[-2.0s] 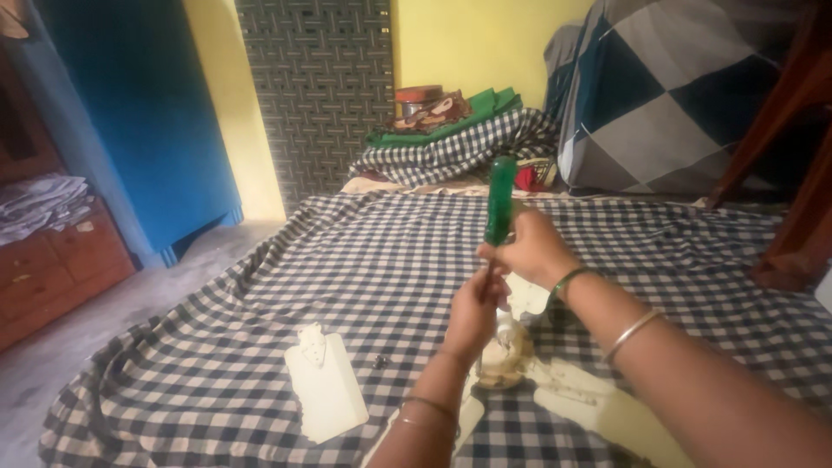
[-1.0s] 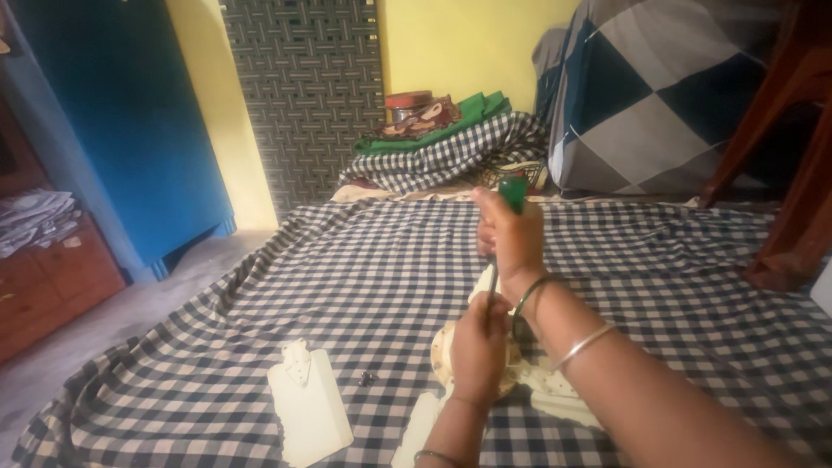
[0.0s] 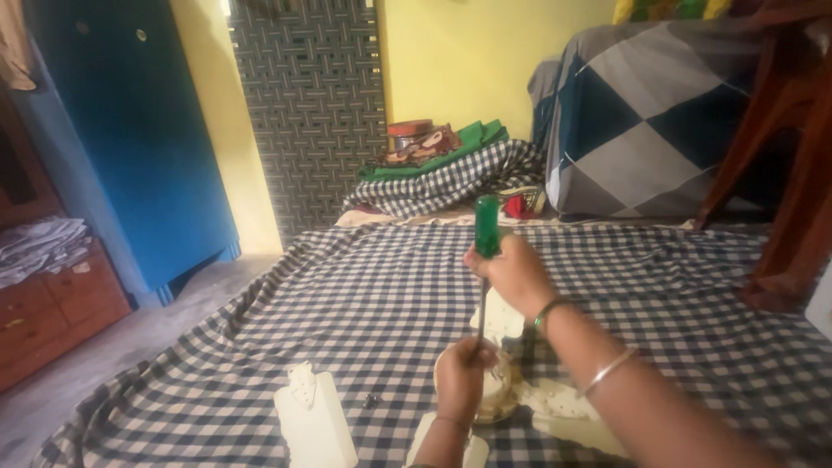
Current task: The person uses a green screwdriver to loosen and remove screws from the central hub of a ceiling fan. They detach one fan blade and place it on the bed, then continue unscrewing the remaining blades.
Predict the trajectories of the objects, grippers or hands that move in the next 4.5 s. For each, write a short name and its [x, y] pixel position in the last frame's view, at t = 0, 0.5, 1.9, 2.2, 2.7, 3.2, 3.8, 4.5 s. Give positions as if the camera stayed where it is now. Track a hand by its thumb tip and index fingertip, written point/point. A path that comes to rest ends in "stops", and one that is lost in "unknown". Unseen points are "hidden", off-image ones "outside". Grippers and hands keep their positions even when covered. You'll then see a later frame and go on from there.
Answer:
green-handled screwdriver: [485, 276] [476, 279] [483, 281] [483, 279] [482, 292] stops
left hand: [482, 349]/[492, 351] [471, 347]/[487, 350] [491, 358]/[480, 354] [482, 355]/[481, 345] [477, 360]/[480, 353] [485, 363]/[473, 356] [480, 411]/[466, 393] [474, 411]/[471, 408]
right hand: [466, 258]/[471, 263] [458, 258]/[460, 244] [463, 275]/[477, 263] [473, 275]/[476, 256] [462, 286]/[477, 273] [461, 286]/[465, 264] [477, 278]/[475, 250] [469, 257]/[477, 220]

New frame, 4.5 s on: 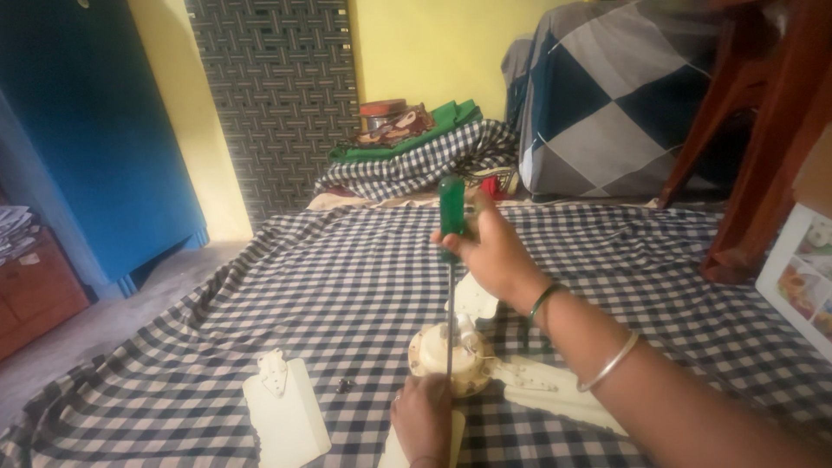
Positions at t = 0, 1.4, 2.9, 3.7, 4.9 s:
green-handled screwdriver: [451, 270] [453, 272] [467, 273] [452, 274] [504, 271]
right hand: [438, 232]/[446, 195] [437, 228]/[444, 219] [448, 205]/[457, 202] [443, 206]/[449, 195] [511, 211]/[502, 178]

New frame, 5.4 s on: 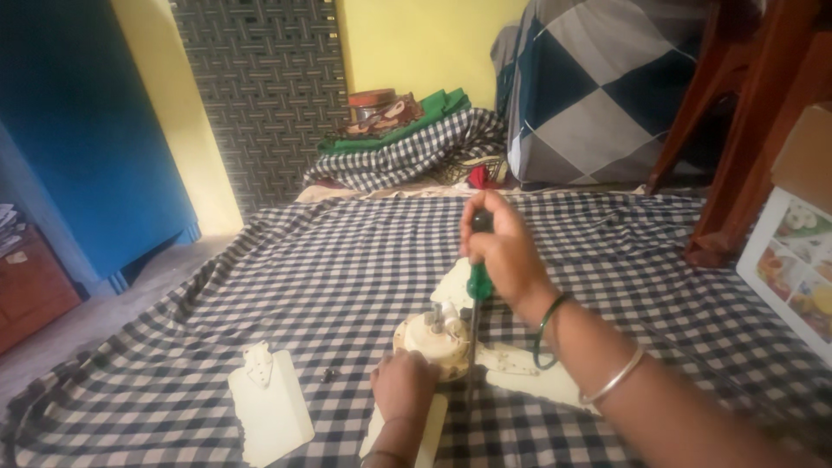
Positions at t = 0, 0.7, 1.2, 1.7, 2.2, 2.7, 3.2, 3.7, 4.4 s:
green-handled screwdriver: [477, 299] [477, 300] [479, 300] [474, 299] [495, 293] [486, 299] [496, 294] [464, 304] [523, 259]
cream fan blade: [406, 429] [406, 429] [406, 429] [406, 429] [411, 445] [314, 405] [283, 400] [276, 399] [276, 399]
left hand: [431, 365]/[422, 370] [425, 355]/[419, 360] [354, 363]/[351, 363] [344, 370]/[347, 364] [405, 388]/[387, 387] [285, 351]/[271, 359] [247, 362]/[232, 370] [292, 365]/[274, 354] [496, 382]/[498, 361]
right hand: [471, 246]/[464, 223] [470, 250]/[464, 224] [474, 250]/[466, 220] [467, 256]/[459, 226] [500, 245]/[491, 211] [487, 248]/[478, 218] [504, 249]/[494, 215] [458, 255]/[444, 223] [514, 221]/[517, 206]

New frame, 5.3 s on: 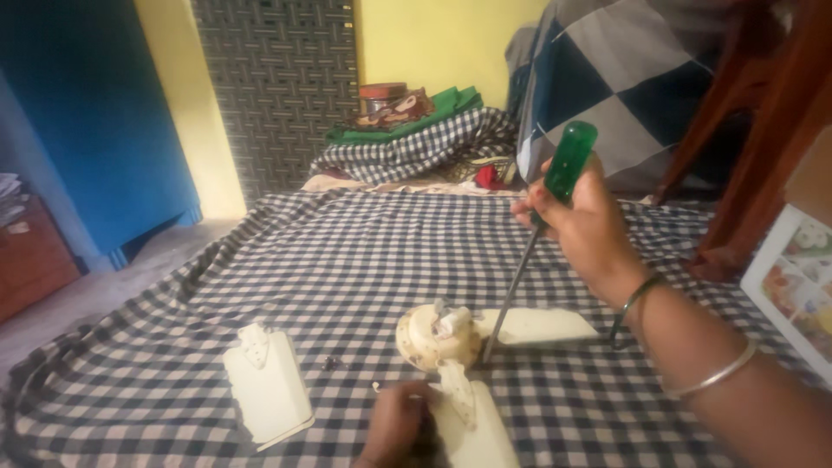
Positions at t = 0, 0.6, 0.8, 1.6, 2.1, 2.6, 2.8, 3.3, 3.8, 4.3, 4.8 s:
green-handled screwdriver: [537, 231] [501, 237] [485, 245] [484, 253] [476, 256] [473, 256] stops
left hand: [422, 396]/[436, 385] [441, 392]/[428, 380] [434, 385]/[424, 382] [452, 390]/[419, 370] stops
right hand: [532, 184]/[544, 162] [480, 201]/[491, 185] [466, 206]/[496, 180] [460, 215]/[501, 179] [448, 217]/[496, 180] [447, 217]/[495, 173] [444, 216]/[492, 174] [455, 217]/[469, 201] stops

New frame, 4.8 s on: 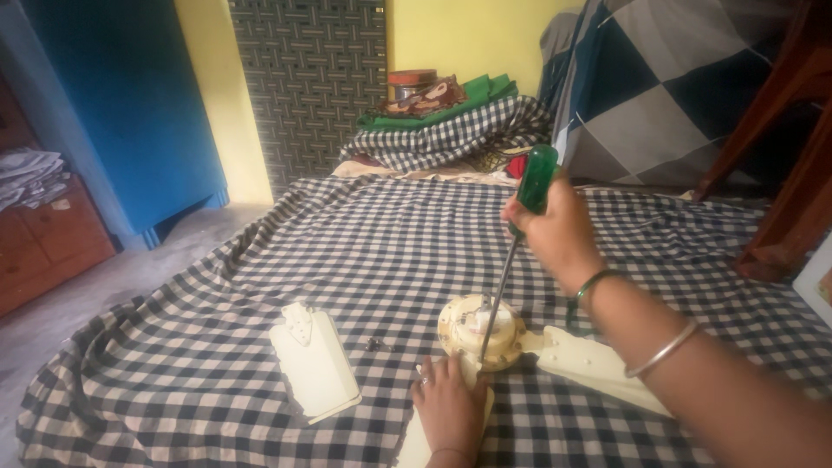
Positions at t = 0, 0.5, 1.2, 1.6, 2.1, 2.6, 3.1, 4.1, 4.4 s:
green-handled screwdriver: [515, 241] [506, 248] [521, 240] [519, 244] [501, 243] [502, 246] [495, 236] [498, 233] [492, 238]
left hand: [485, 380]/[455, 352] [483, 380]/[474, 355] [476, 363]/[471, 351] [478, 366]/[474, 352] [479, 357]/[475, 348] [477, 357]/[475, 352] [476, 354]/[472, 354] [474, 362]/[469, 359] [474, 364]/[470, 359]
right hand: [509, 202]/[516, 193] [530, 161]/[508, 216] [570, 153]/[527, 193] [566, 156]/[523, 198] [526, 152]/[507, 175] [487, 166]/[494, 167] [497, 176]/[482, 148] [512, 176]/[496, 140] [464, 185]/[481, 146]

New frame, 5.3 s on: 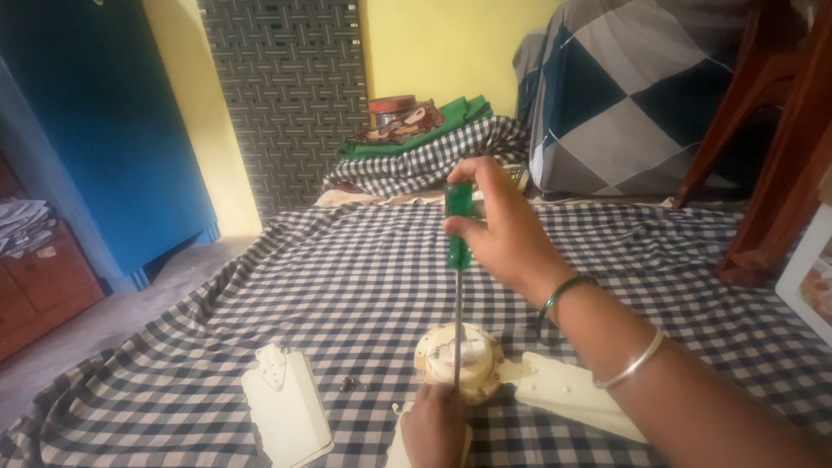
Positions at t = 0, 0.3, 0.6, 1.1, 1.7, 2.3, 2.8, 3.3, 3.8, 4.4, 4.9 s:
green-handled screwdriver: [459, 273] [459, 274] [456, 277] [460, 282] [463, 280] [464, 275] [465, 279] [461, 277] [465, 273] [473, 271] [505, 302]
right hand: [443, 224]/[454, 183] [457, 219]/[448, 182] [459, 220]/[432, 195] [454, 225]/[451, 190] [445, 226]/[442, 192] [464, 214]/[452, 187] [474, 223]/[465, 188] [456, 209]/[451, 182] [461, 209]/[456, 175] [470, 211]/[464, 184] [502, 238]/[491, 208]

